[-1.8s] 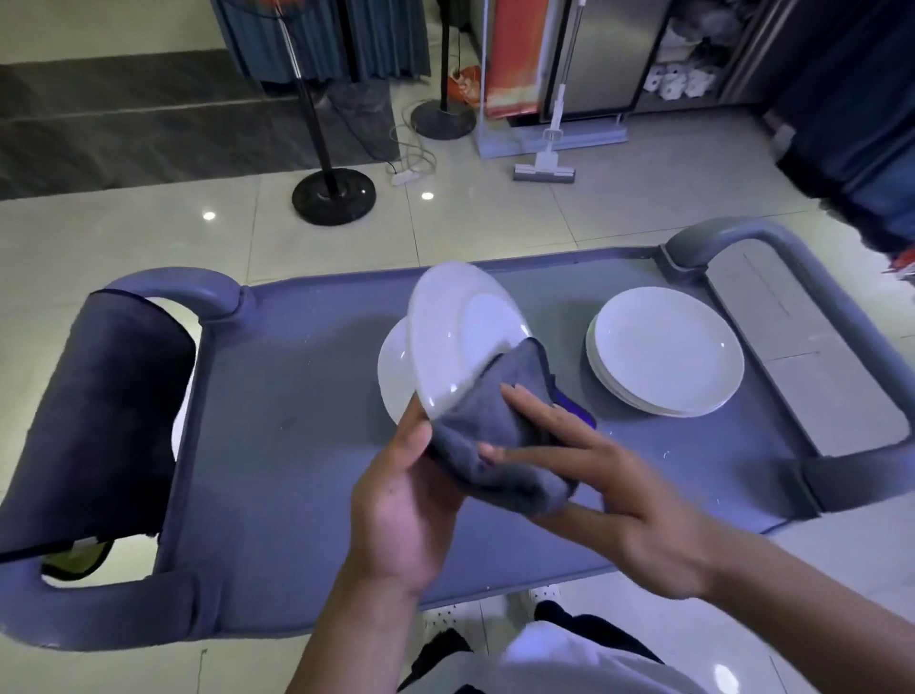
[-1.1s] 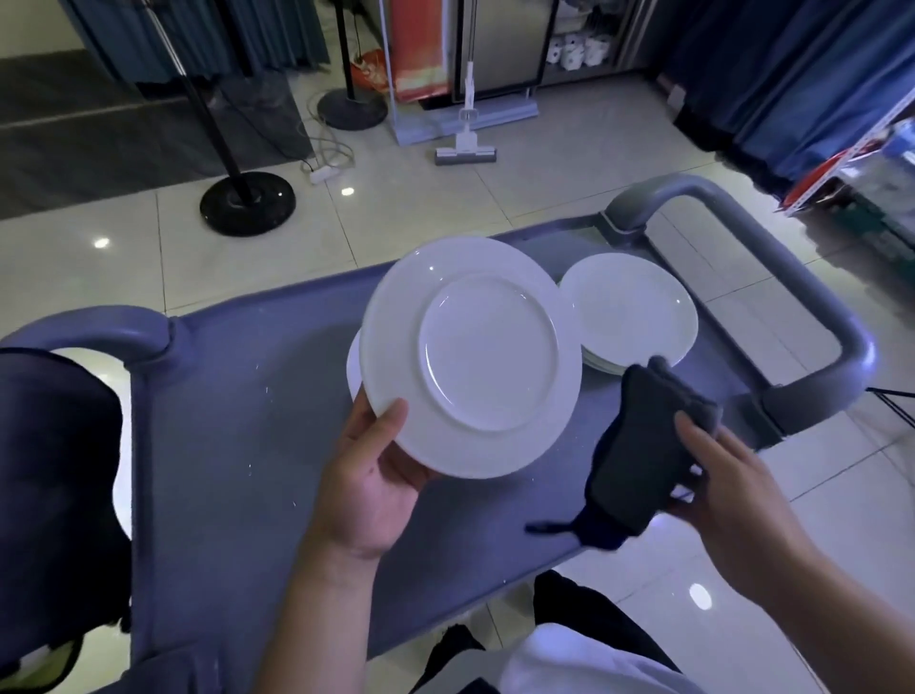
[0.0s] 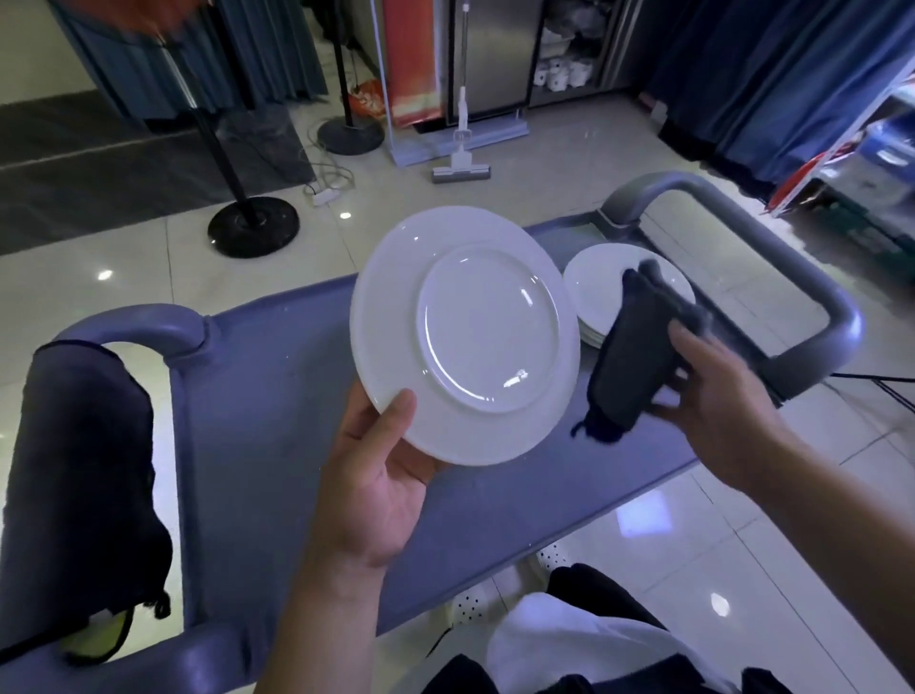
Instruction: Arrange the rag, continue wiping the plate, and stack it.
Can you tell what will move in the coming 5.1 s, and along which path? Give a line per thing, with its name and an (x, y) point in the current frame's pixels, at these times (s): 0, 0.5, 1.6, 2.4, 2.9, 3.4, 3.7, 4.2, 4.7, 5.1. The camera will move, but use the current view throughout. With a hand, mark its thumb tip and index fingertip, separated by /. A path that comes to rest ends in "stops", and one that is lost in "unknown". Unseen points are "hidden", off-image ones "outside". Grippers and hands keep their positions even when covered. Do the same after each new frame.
white round plate: (465, 335) (462, 385) (412, 340) (445, 358) (479, 369) (483, 394) (476, 394) (557, 387) (556, 337) (567, 318)
gray rag: (639, 351) (487, 290) (571, 374) (461, 377) (544, 437) (552, 380) (525, 404) (662, 377) (626, 332) (562, 271)
left hand: (411, 395)/(413, 338) (394, 396)/(408, 346) (402, 394)/(397, 341) (426, 397)/(470, 396) (454, 395)/(459, 352) (463, 398)/(460, 358) (468, 377)/(475, 357) (463, 354)/(411, 298) (529, 421)/(491, 319) (564, 398)/(530, 301)
right hand: (661, 327)/(644, 315) (508, 299)/(498, 312) (582, 323)/(569, 325) (483, 439)/(449, 391) (578, 507)/(530, 478) (561, 441)/(546, 390) (558, 454)/(531, 386) (632, 398)/(621, 370) (622, 334)/(605, 333) (584, 296)/(546, 267)

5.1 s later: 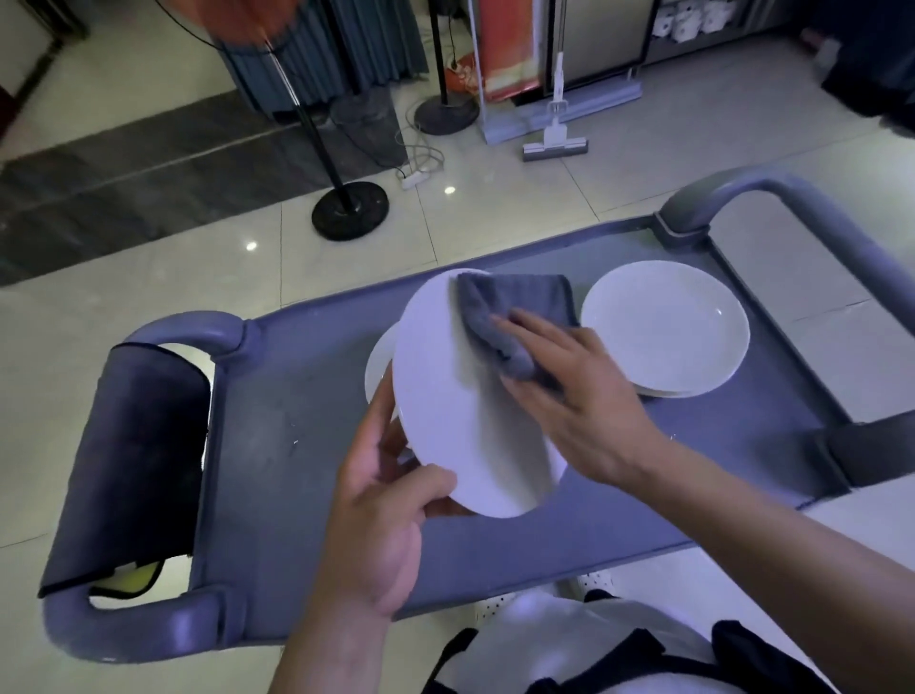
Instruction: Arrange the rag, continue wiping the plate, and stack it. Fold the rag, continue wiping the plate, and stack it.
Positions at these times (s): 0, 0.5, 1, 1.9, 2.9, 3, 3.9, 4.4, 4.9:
white round plate: (476, 393) (470, 367) (532, 388) (453, 421) (582, 450) (600, 433) (666, 318) stops
gray rag: (515, 323) (593, 417) (492, 359) (682, 480) (651, 536) (651, 536) (651, 536) (651, 536) (636, 523)
left hand: (453, 483)/(436, 371) (443, 459)/(424, 367) (513, 475)/(490, 365) (421, 472)/(417, 422) (518, 474)/(532, 432) (531, 450)/(538, 405) (594, 337)/(616, 296) (565, 481)/(572, 449) (569, 504)/(566, 494)
right hand: (510, 366)/(492, 321) (623, 364)/(587, 357) (494, 408)/(461, 405) (688, 498)/(660, 464) (709, 425)/(682, 434) (735, 411)/(710, 409) (748, 312)/(753, 293) (669, 459)/(695, 397) (674, 493)/(666, 482)

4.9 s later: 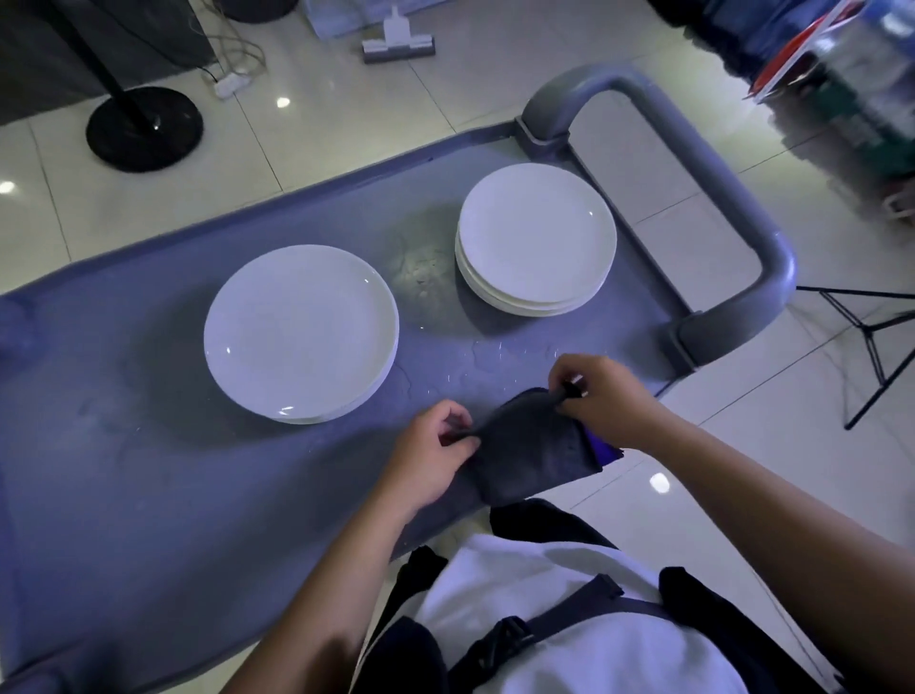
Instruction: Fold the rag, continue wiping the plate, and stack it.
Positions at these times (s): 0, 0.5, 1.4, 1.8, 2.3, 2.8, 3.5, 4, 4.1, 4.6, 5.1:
gray rag: (536, 444) (573, 382) (464, 450) (469, 448) (462, 455) (459, 460) (460, 462) (463, 462) (467, 466) (463, 470) (467, 463)
left hand: (473, 441)/(469, 433) (494, 370)/(512, 359) (420, 500)/(404, 489) (421, 484)/(409, 462) (389, 460)/(386, 449) (412, 475)/(410, 451) (409, 440)/(407, 429) (415, 505)/(419, 479) (422, 534)/(429, 508) (429, 569)/(429, 509) (447, 559)/(428, 511)
right hand: (566, 408)/(559, 400) (647, 379)/(628, 357) (532, 433)/(532, 412) (537, 430)/(545, 423) (534, 442)/(535, 433) (511, 456)/(516, 465) (493, 448)/(479, 480) (538, 470)/(548, 463) (536, 490)/(547, 477) (530, 499)/(547, 491) (544, 462)/(549, 461)

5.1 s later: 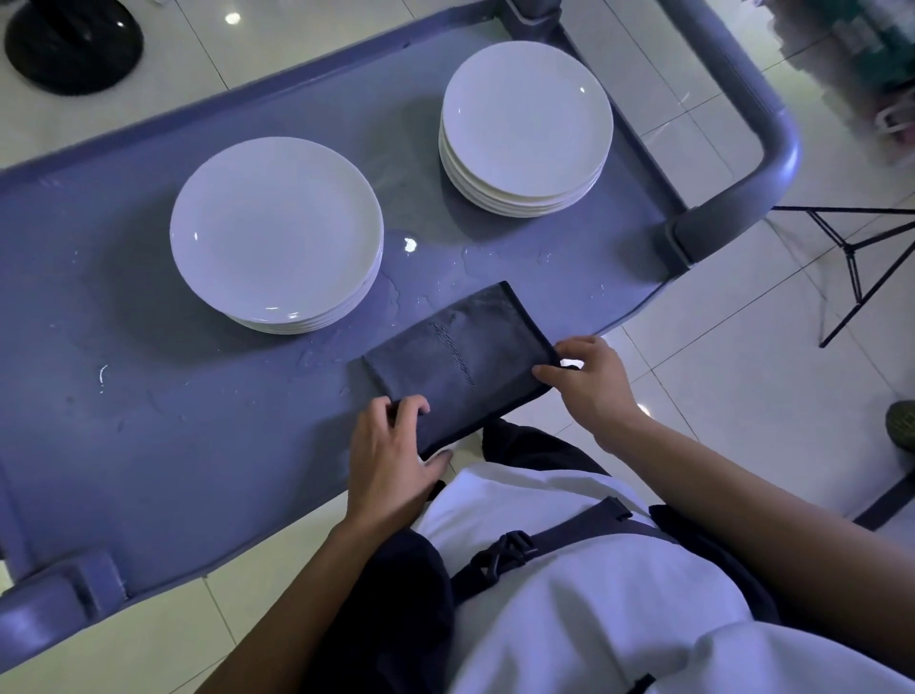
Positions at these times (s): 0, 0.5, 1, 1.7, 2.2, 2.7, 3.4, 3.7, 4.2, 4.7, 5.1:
gray rag: (460, 368) (463, 349) (473, 302) (481, 292) (493, 307) (487, 302) (497, 358) (488, 358) (532, 338) stops
left hand: (445, 458)/(424, 414) (406, 417)/(414, 388) (378, 337)/(408, 301) (390, 317)/(405, 315) (415, 343)/(417, 315) (398, 309)/(393, 299) (455, 377)/(443, 333) (434, 380)/(438, 350) (529, 324)/(540, 296) (561, 336)/(537, 282) (560, 372)/(537, 302)
right hand: (538, 362)/(543, 362) (535, 340)/(533, 339) (534, 253)/(535, 242) (545, 254)/(532, 248) (550, 266)/(545, 275) (564, 267)/(564, 284) (531, 307)/(528, 281) (483, 386)/(469, 342) (569, 366)/(567, 330) (579, 355)/(579, 341) (575, 358)/(586, 342)

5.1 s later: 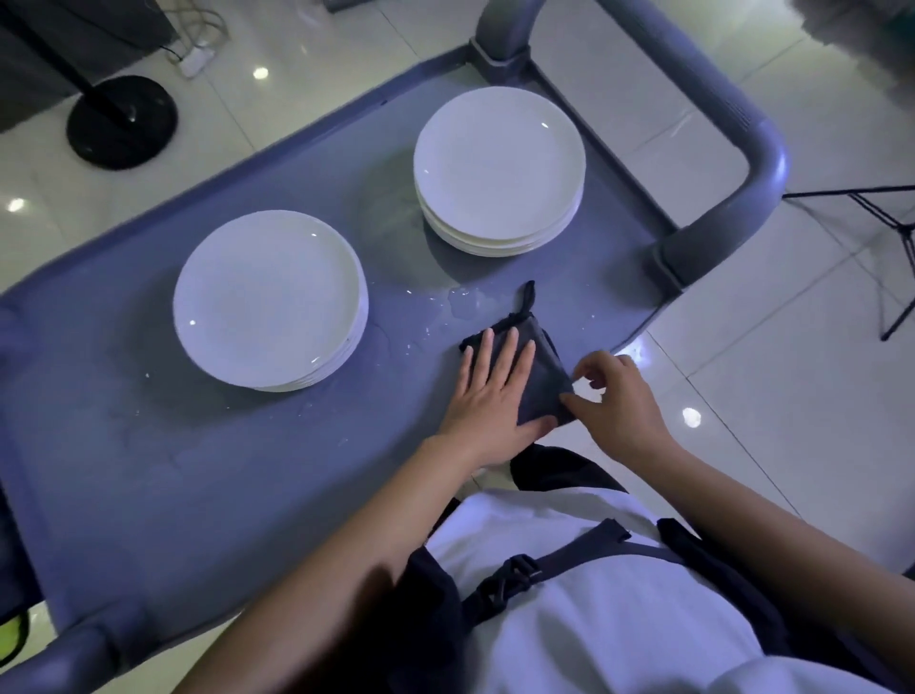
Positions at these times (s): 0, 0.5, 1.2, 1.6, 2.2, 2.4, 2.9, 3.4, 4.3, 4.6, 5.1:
white round plate: (267, 298) (267, 298) (258, 304) (182, 296) (320, 379) (321, 392) (285, 381) (289, 377) (340, 262) (369, 174) (322, 196)
gray rag: (520, 372) (521, 390) (521, 390) (521, 390) (521, 390) (521, 390) (522, 366) (531, 351) (348, 184) (376, 122) (350, 297)
left hand: (551, 411)/(525, 341) (217, 365)/(158, 359) (224, 370)/(196, 334) (204, 380)/(197, 349) (230, 443)/(241, 378) (264, 449)/(254, 379) (240, 442)/(217, 370) (253, 461)/(223, 369) (355, 340)/(291, 218) (388, 276)/(327, 124) (307, 245)/(262, 199)
right hand: (566, 396)/(575, 380) (359, 293)/(374, 251) (351, 294)/(336, 281) (206, 271)/(184, 214) (431, 355)/(397, 321) (489, 378)/(491, 356) (526, 445)/(504, 403) (561, 372)/(547, 359) (339, 214)/(351, 218) (388, 140)/(365, 136) (416, 311)/(360, 294)

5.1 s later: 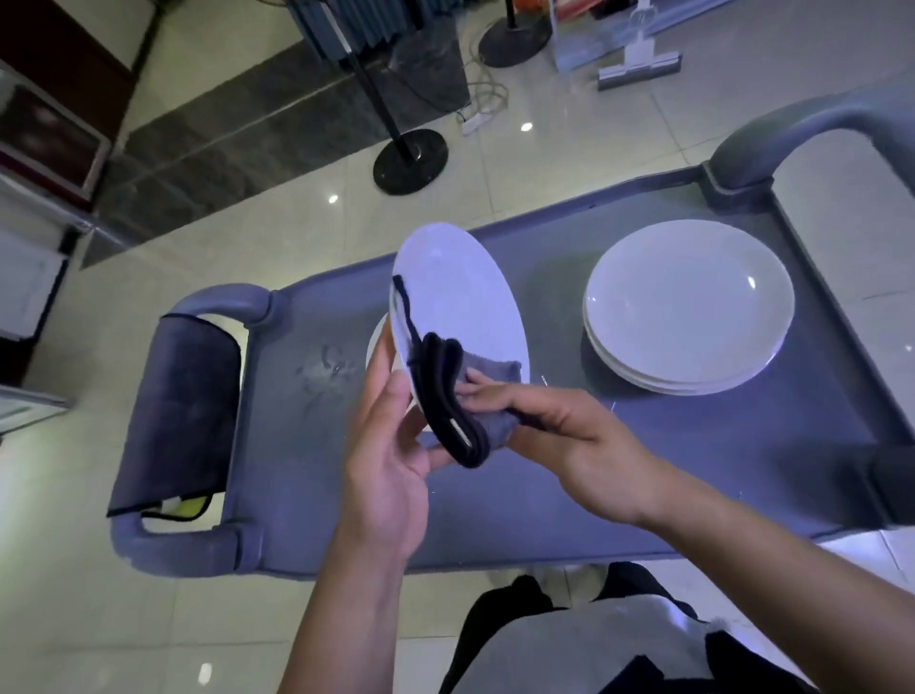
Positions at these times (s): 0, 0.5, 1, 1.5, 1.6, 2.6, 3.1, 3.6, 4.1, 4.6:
white round plate: (459, 326) (402, 368) (515, 344) (488, 407) (465, 400) (518, 373) (425, 333) (406, 346) (346, 347) (481, 400)
gray rag: (462, 398) (580, 418) (748, 162) (554, 426) (574, 446) (613, 342) (575, 416) (328, 343) (297, 385) (503, 454)
left hand: (422, 374)/(419, 315) (364, 455)/(327, 368) (463, 439)/(441, 344) (470, 499)/(435, 389) (453, 494)/(412, 391) (488, 455)/(462, 345) (406, 410)/(375, 326) (400, 411)/(368, 310) (340, 457)/(354, 338) (389, 447)/(393, 350)
right hand: (508, 432)/(460, 408) (604, 401)/(573, 394) (666, 200)/(658, 161) (532, 493)/(490, 431) (560, 512)/(518, 453) (566, 377)/(554, 303) (620, 343)/(590, 337) (335, 360)/(364, 306) (356, 430)/(336, 372) (510, 441)/(535, 411)

